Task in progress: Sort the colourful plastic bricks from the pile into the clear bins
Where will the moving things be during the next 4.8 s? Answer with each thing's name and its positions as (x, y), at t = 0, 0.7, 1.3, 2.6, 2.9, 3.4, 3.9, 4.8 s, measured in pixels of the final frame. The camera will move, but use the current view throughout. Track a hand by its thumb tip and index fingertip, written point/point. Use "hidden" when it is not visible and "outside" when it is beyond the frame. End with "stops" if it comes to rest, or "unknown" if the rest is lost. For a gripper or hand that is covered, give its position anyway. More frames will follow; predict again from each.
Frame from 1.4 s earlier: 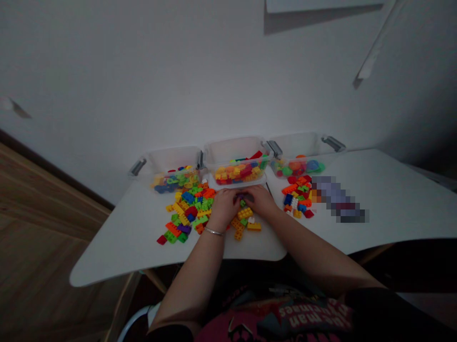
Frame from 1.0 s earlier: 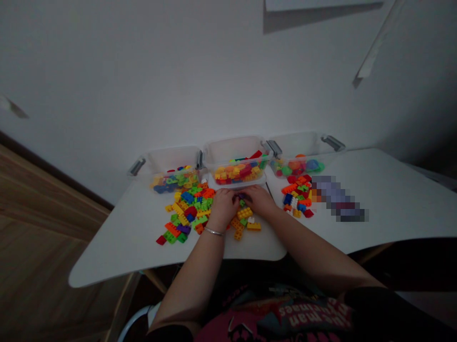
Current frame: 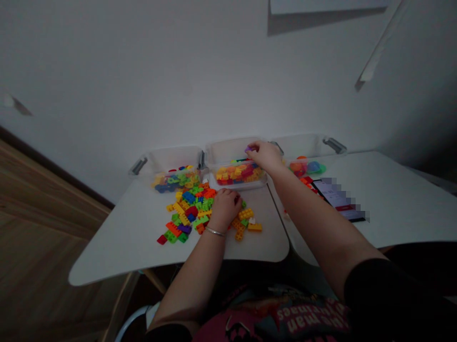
small green plastic brick: (244, 204) (244, 204) (246, 200) (247, 146) (245, 156) hidden hidden hidden
long yellow plastic brick: (246, 214) (246, 214) (246, 214) (246, 214) (246, 214) (246, 214) (251, 206) (255, 192)
right hand: (246, 151)/(248, 148) (248, 184)/(244, 182) (245, 201)/(243, 197) (248, 146)/(249, 142) (246, 156)/(246, 151) (255, 154)/(251, 150) (252, 212)/(245, 203) (253, 197)/(254, 189)

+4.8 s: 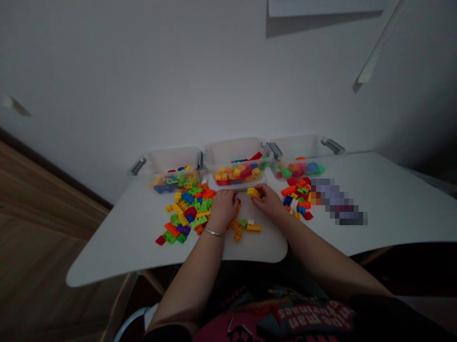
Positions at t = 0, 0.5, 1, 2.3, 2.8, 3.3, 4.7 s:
long yellow plastic brick: (253, 193) (264, 149) (248, 151) (244, 158) stops
red plastic brick: hidden hidden hidden (241, 200) (251, 184) (260, 138) hidden
left hand: (236, 199)/(237, 195) (236, 199)/(237, 194) (236, 199)/(238, 195) (231, 198)/(234, 188) (237, 199)/(238, 196) (237, 200)/(238, 197) (226, 197)/(232, 184)
right hand: (252, 198)/(252, 190) (258, 155)/(264, 145) (247, 156)/(248, 151) (243, 204)/(238, 198) (251, 189)/(248, 182) (261, 138)/(259, 136) (237, 210)/(232, 206)

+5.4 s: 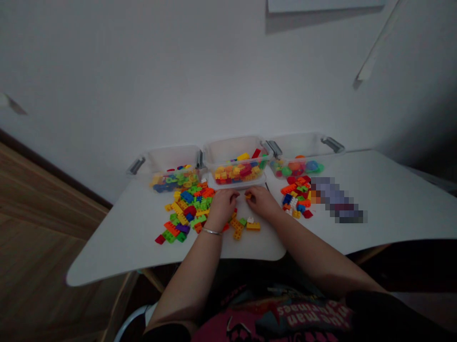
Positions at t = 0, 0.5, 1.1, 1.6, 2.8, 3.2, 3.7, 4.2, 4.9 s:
small yellow plastic brick: (248, 197) (261, 150) hidden hidden hidden hidden hidden hidden hidden
small red plastic brick: hidden hidden hidden hidden (236, 206) (235, 201) (186, 163) hidden hidden
left hand: (233, 197)/(239, 195) (234, 197)/(239, 197) (234, 197)/(239, 196) (231, 190)/(238, 191) (238, 208)/(240, 206) (240, 202)/(241, 199) (188, 166)/(185, 160) (182, 164)/(181, 163) (208, 179)/(210, 176)
right hand: (248, 199)/(245, 196) (258, 154)/(263, 145) (257, 149)/(254, 148) (243, 195)/(238, 194) (241, 204)/(237, 202) (242, 200)/(238, 199) stops

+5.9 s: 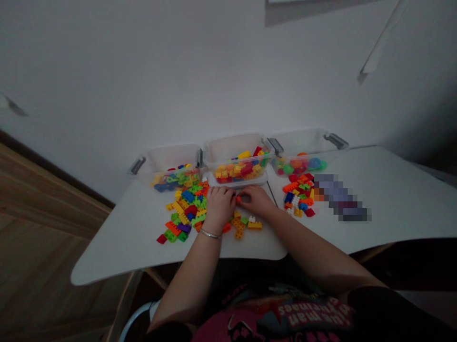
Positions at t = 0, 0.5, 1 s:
small orange plastic brick: (238, 199) (247, 190) (258, 146)
right hand: (238, 202)/(238, 198) (246, 193)/(245, 188) (255, 148)/(258, 145)

